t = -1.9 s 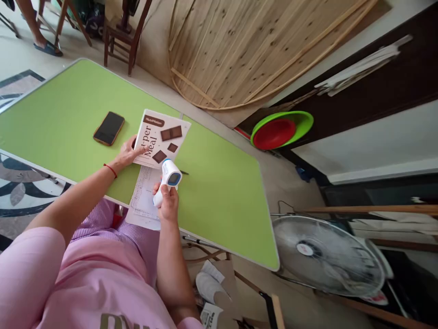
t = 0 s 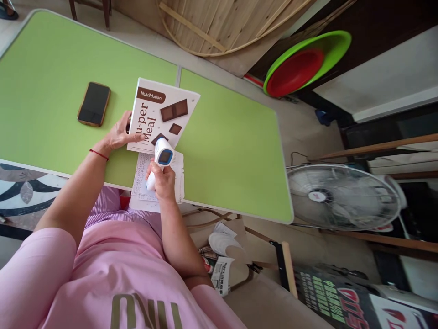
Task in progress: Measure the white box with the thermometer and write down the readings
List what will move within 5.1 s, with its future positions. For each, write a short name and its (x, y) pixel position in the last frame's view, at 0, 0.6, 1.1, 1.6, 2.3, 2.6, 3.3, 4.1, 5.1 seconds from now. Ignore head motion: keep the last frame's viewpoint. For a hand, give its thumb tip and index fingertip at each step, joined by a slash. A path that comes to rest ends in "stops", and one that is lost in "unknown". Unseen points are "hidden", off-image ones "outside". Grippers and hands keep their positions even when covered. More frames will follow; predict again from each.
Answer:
white Su-per Meal box: (162, 115) (162, 114) (156, 95) (159, 101) (170, 102) stops
white and blue infrared thermometer: (161, 158) (163, 158) (201, 154) (203, 160) stops
black pen: (185, 146) (185, 146) (185, 146) (177, 133) (205, 150) (187, 167) (173, 166) (167, 168) (168, 168)
left hand: (143, 141)/(140, 117) (143, 139)/(139, 118) (145, 129)/(138, 94) (144, 130)/(138, 98) (146, 143)/(137, 109) (147, 155)/(133, 125) (149, 158)/(134, 118) (149, 159)/(134, 118) unknown
right hand: (150, 159)/(150, 163) (149, 162)/(151, 168) (194, 163)/(202, 160) (172, 136)/(175, 129) (189, 169)/(198, 148) (188, 167)/(181, 165) (161, 160)/(160, 161) (152, 161)/(155, 166) (153, 160)/(157, 166)

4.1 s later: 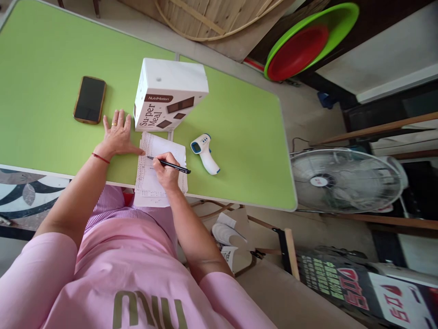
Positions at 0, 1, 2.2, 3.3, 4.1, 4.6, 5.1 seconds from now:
white Su-per Meal box: (169, 94) (169, 94) (169, 94) (169, 94) (169, 110) (169, 120) (167, 118)
white and blue infrared thermometer: (205, 153) (205, 153) (205, 153) (205, 153) (205, 153) (202, 146) (177, 161)
black pen: (169, 164) (170, 164) (172, 164) (181, 167) (167, 165) stops
right hand: (152, 157)/(156, 162) (154, 156)/(157, 162) (156, 156)/(160, 163) (164, 156)/(164, 160) (171, 165)/(167, 153) (195, 154)/(203, 150) (166, 167)/(162, 167)

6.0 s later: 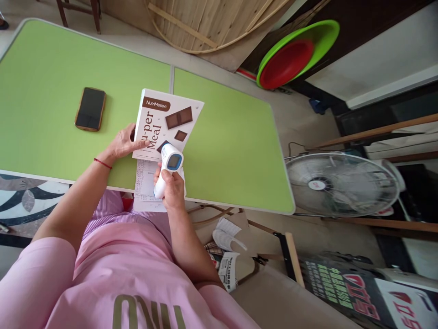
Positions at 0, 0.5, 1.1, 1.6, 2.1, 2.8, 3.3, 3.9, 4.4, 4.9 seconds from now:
white Su-per Meal box: (166, 124) (166, 124) (166, 122) (164, 115) (161, 109) stops
white and blue infrared thermometer: (168, 164) (170, 166) (196, 157) (200, 156) (203, 162) stops
black pen: (167, 170) (167, 170) (167, 170) (167, 170) (169, 161) (169, 172) stops
right hand: (161, 167)/(154, 168) (160, 169)/(158, 175) (180, 163)/(185, 158) (191, 161)/(195, 153) (173, 162)/(171, 162) (149, 165)/(152, 168) stops

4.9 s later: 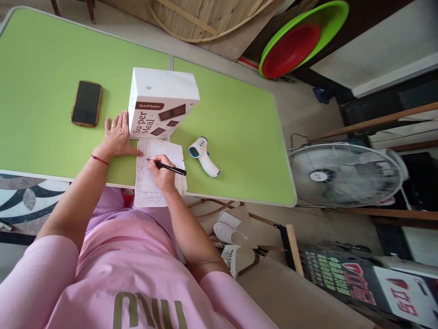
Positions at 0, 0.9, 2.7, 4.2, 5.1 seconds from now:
white Su-per Meal box: (162, 102) (162, 102) (152, 104) (158, 109) (159, 112)
white and blue infrared thermometer: (203, 156) (203, 156) (199, 149) (165, 154) (183, 153)
left hand: (145, 156)/(130, 113) (145, 156)/(129, 112) (140, 126)/(135, 117) (140, 130)/(134, 119) (139, 134)/(130, 125)
right hand: (148, 161)/(151, 163) (152, 160)/(154, 165) (189, 155)/(188, 146) (145, 154)/(145, 161) (153, 159)/(156, 159)

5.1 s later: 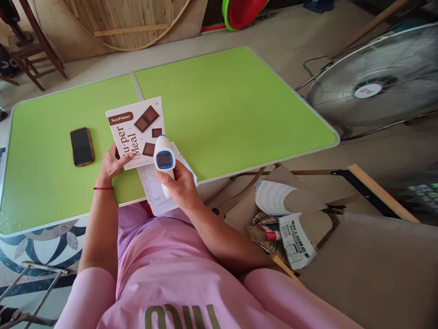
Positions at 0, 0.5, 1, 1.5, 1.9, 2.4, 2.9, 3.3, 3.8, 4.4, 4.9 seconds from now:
white Su-per Meal box: (138, 132) (132, 124) stops
white and blue infrared thermometer: (164, 160) (195, 139) (199, 146) stops
black pen: (173, 164) (173, 164) (175, 162) (174, 169) (172, 168) (166, 170) (168, 169) (168, 168) (169, 169) (172, 167) (173, 167)
left hand: (134, 153)/(125, 149) (132, 149)/(118, 134) unknown
right hand: (151, 171)/(157, 168) (188, 143)/(197, 141) (169, 158)/(164, 153) (156, 160)/(157, 161) (153, 170)/(158, 168) (151, 172)/(156, 173) (152, 171)/(157, 172) (152, 171)/(156, 172) (152, 170)/(157, 171) (155, 167)/(162, 170) (156, 168)/(162, 170)

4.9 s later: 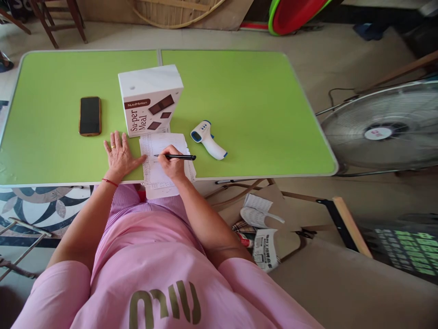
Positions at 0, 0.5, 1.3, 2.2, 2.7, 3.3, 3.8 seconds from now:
white Su-per Meal box: (150, 100) (150, 100) (149, 102) (151, 120) stops
white and blue infrared thermometer: (208, 140) (208, 140) (208, 140) (166, 159) (164, 157) (162, 157) (179, 152)
black pen: (175, 156) (174, 157) (174, 156) (175, 148) (177, 142) (177, 142) hidden
left hand: (144, 157)/(124, 134) (144, 158)/(124, 134) (143, 130)/(125, 107) (141, 139)/(135, 135) stops
right hand: (158, 155)/(163, 158) (156, 155)/(161, 159) (179, 151)/(167, 143) (158, 169)/(159, 171) (154, 165)/(155, 169) (153, 164)/(155, 167) (167, 162)/(167, 161)

